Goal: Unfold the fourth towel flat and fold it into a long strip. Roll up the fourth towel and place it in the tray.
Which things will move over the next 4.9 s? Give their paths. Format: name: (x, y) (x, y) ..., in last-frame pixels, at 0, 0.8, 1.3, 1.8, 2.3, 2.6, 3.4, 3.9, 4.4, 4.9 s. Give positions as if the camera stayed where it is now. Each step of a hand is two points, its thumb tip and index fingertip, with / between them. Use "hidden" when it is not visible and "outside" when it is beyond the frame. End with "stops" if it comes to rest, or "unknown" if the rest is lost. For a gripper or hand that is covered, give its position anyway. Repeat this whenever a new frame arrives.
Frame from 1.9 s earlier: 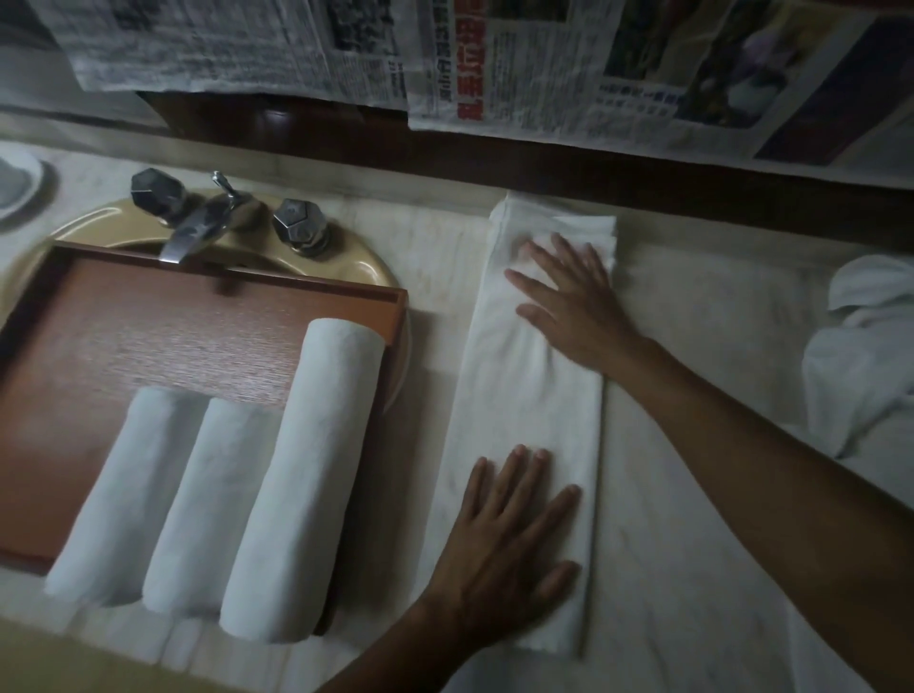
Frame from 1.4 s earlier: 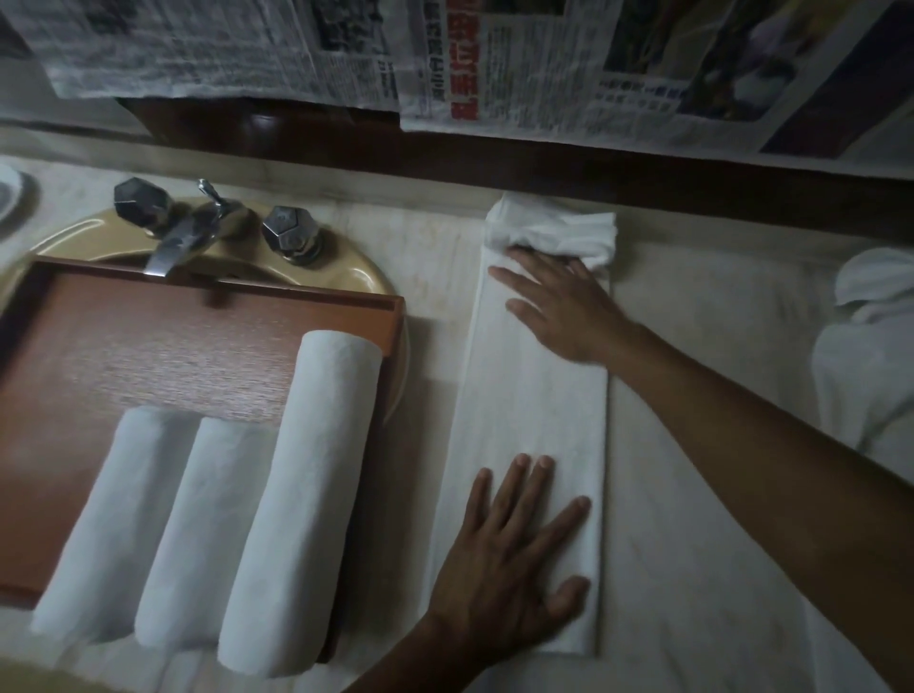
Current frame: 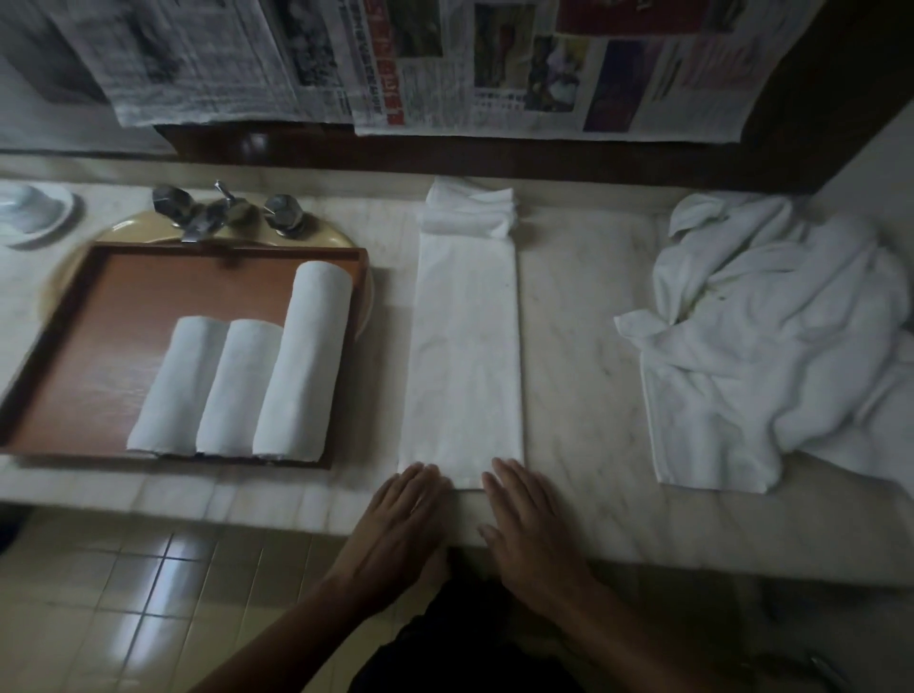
white hand towel: (464, 340) (463, 370) (461, 366) (461, 360) (461, 360) (462, 356) (463, 352) (463, 358) (463, 353) (464, 348)
left hand: (437, 527)/(446, 482) (391, 548)/(416, 539) (400, 520)/(409, 515) (393, 554)/(420, 537) (402, 534)/(422, 520) (404, 504)/(414, 493) (404, 513)/(423, 503) (398, 519)/(417, 504) (408, 491)/(410, 481) (414, 491)/(416, 460)
right hand: (486, 524)/(489, 479) (509, 542)/(503, 536) (506, 521)/(505, 512) (505, 539)/(482, 529) (496, 532)/(482, 520) (515, 510)/(483, 493) (500, 515)/(486, 493) (506, 515)/(491, 500) (506, 493)/(502, 487) (493, 536)/(475, 483)

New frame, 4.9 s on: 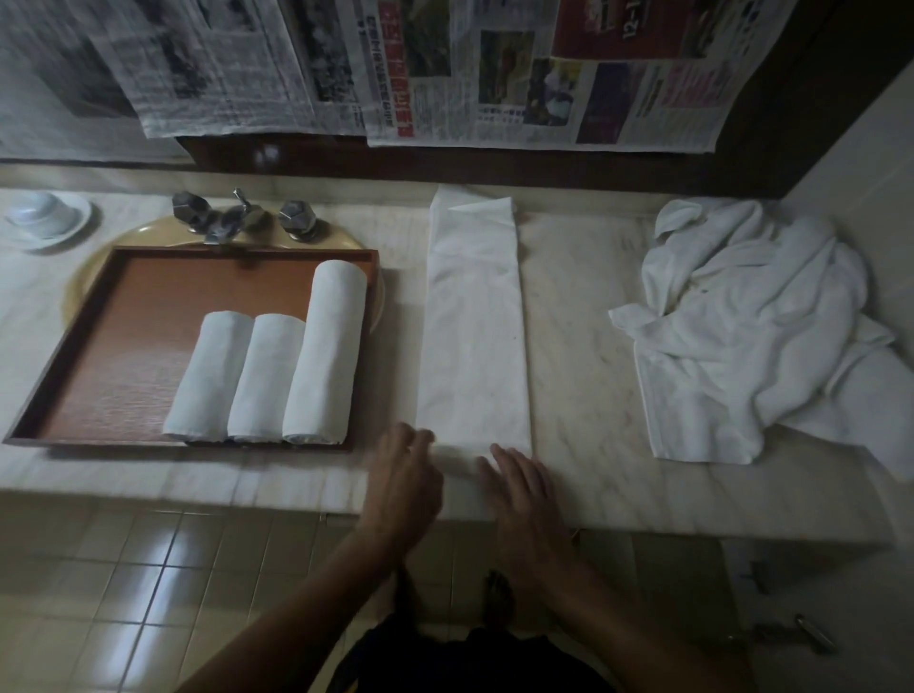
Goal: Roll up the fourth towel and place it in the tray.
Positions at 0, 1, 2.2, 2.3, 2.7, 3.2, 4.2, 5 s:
white hand towel: (474, 337) (476, 352) (477, 338) (477, 339) (479, 357) stops
left hand: (432, 468)/(433, 441) (430, 492)/(438, 478) (443, 479)/(457, 423) (431, 480)/(455, 423) (437, 491)/(445, 465) (437, 467)/(430, 459) (429, 485)/(443, 449) (432, 449)/(416, 442)
right hand: (505, 509)/(487, 461) (519, 490)/(504, 478) (509, 479)/(496, 435) (516, 487)/(498, 440) (509, 509)/(505, 473) (517, 474)/(509, 458) (496, 500)/(495, 463) (506, 483)/(484, 459)

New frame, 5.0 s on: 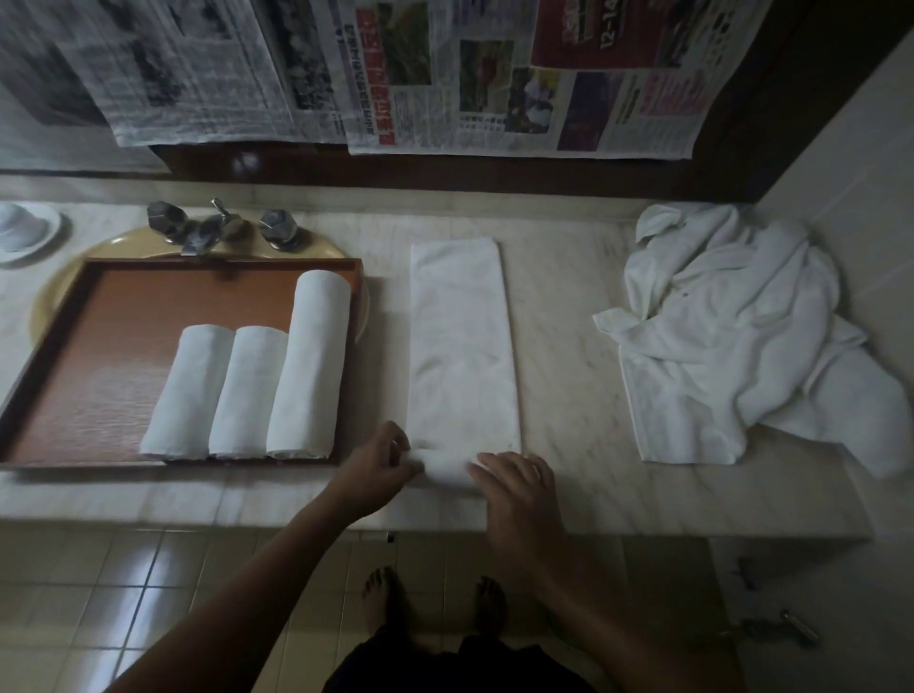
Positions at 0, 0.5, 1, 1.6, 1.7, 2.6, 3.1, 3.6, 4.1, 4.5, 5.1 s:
white hand towel: (461, 364) (460, 355) (461, 384) (463, 384) (462, 381) (458, 405) (459, 394) (458, 401) (458, 397) (458, 391) (464, 420)
left hand: (420, 460)/(405, 453) (433, 477)/(445, 417) (432, 496)/(430, 460) (430, 464)/(421, 449) (433, 454)/(421, 441) (442, 508)/(427, 448) (438, 478)/(455, 448) (427, 487)/(421, 439) (449, 462)/(451, 440) (440, 433)/(412, 427) (457, 498)/(453, 467)
right hand: (496, 492)/(474, 468) (490, 482)/(470, 424) (480, 496)/(484, 465) (493, 497)/(477, 461) (493, 499)/(474, 457) (507, 514)/(474, 464) (479, 509)/(468, 458) (498, 502)/(467, 446) (482, 500)/(472, 441) (486, 488)/(475, 423) (474, 493)/(472, 435)

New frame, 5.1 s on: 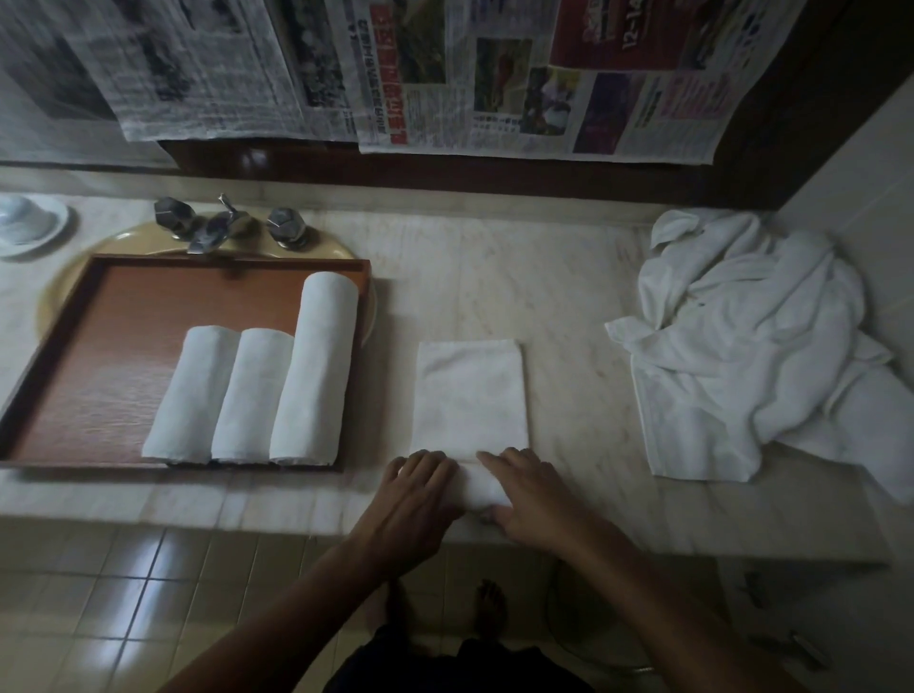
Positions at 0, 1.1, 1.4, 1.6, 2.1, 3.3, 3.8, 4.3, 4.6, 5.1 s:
white hand towel: (471, 430) (472, 436) (473, 431) (471, 426) (468, 473) (454, 429) (456, 445) (466, 445) (424, 426) (175, 383)
left hand: (462, 511)/(459, 479) (441, 475)/(447, 458) (459, 450)/(439, 427) (463, 476)/(456, 416) (457, 523)/(450, 459) (431, 412)/(424, 399) (441, 431)/(426, 432) (437, 426)/(421, 401) (377, 421)/(368, 383) (100, 398)/(110, 381)
right hand: (479, 505)/(478, 445) (473, 503)/(481, 449) (493, 507)/(487, 439) (482, 485)/(487, 417) (477, 525)/(484, 463) (480, 463)/(472, 391) (469, 488)/(475, 430) (482, 473)/(520, 393) (469, 438)/(455, 397) (211, 331)/(219, 310)

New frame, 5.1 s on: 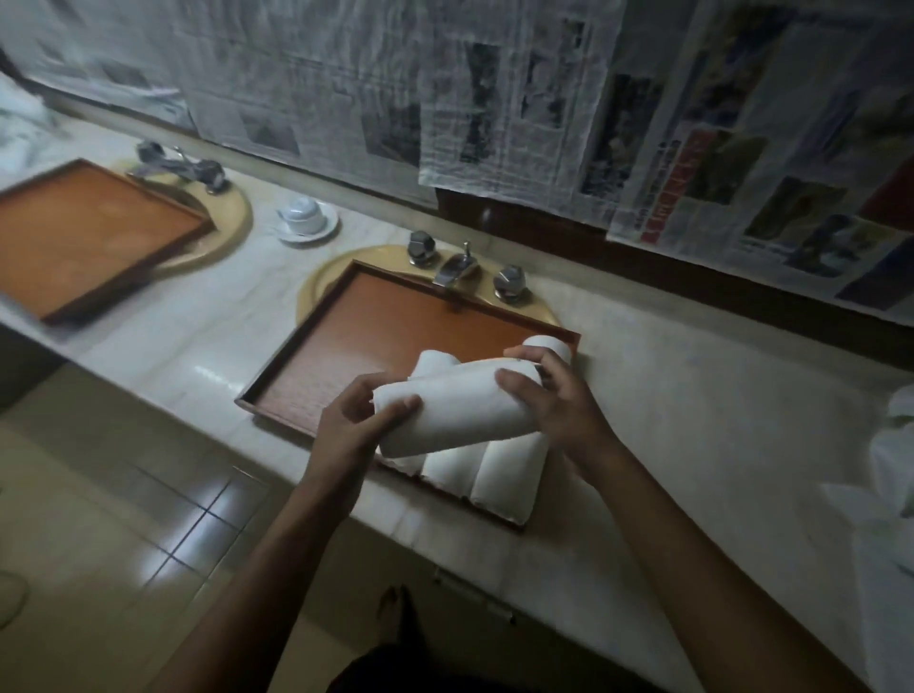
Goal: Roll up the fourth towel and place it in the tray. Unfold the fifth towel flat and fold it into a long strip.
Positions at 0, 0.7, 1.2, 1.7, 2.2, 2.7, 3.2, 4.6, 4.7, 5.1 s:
white hand towel: (457, 407) (388, 409) (386, 400) (381, 400) (378, 397) (378, 400) (376, 398) hidden hidden hidden
left hand: (413, 403)/(406, 386) (329, 389)/(334, 399) (373, 390)/(364, 355) (366, 387)/(370, 353) (379, 388)/(373, 344) (379, 379)/(371, 355) (394, 362)/(389, 334) outside outside outside
right hand: (500, 374)/(504, 355) (358, 334)/(399, 335) (403, 385)/(420, 346) (408, 392)/(422, 354) (473, 409)/(478, 386) (487, 425)/(493, 400) (521, 422)/(530, 397) outside outside outside

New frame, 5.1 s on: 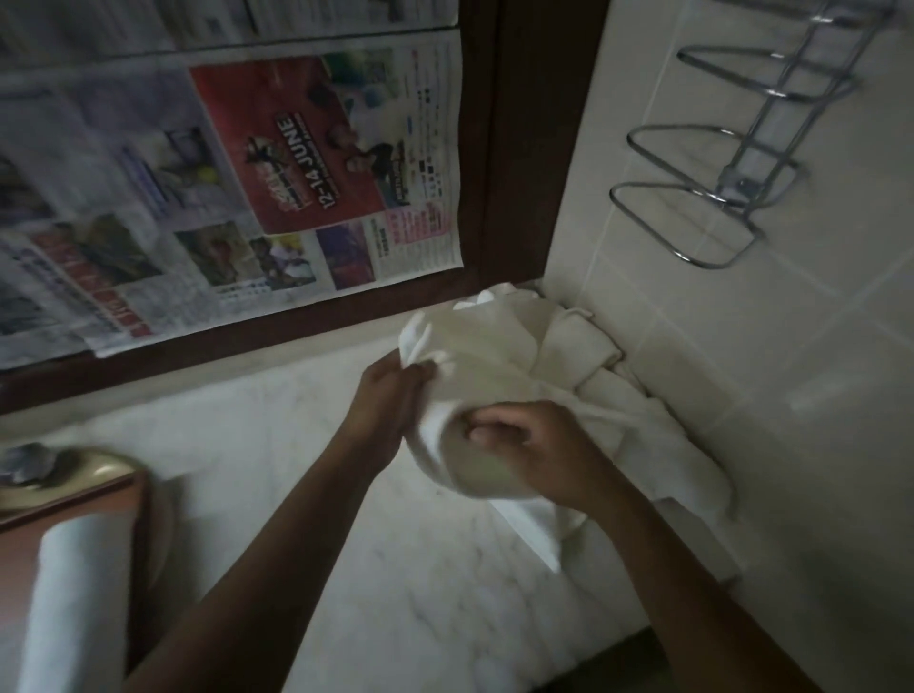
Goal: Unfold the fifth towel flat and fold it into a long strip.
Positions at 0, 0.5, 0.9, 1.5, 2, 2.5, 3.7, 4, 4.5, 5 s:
white hand towel: (464, 407) (277, 519) (197, 648) outside outside outside outside (346, 646) (329, 530) (327, 479)
pile of crumpled white towels: (600, 393) (552, 414) (554, 393) (565, 360) stops
left hand: (433, 372)/(440, 357) (251, 409)/(270, 409) (199, 534)/(222, 540) outside outside outside outside (141, 553)/(140, 556) (144, 392)/(143, 389) (203, 384)/(201, 383)
right hand: (476, 432)/(470, 424) (546, 445)/(544, 420) (536, 390)/(553, 339) outside outside outside (465, 630)/(483, 653) (426, 452)/(463, 459) (390, 329)/(404, 341) (378, 344)/(385, 351)

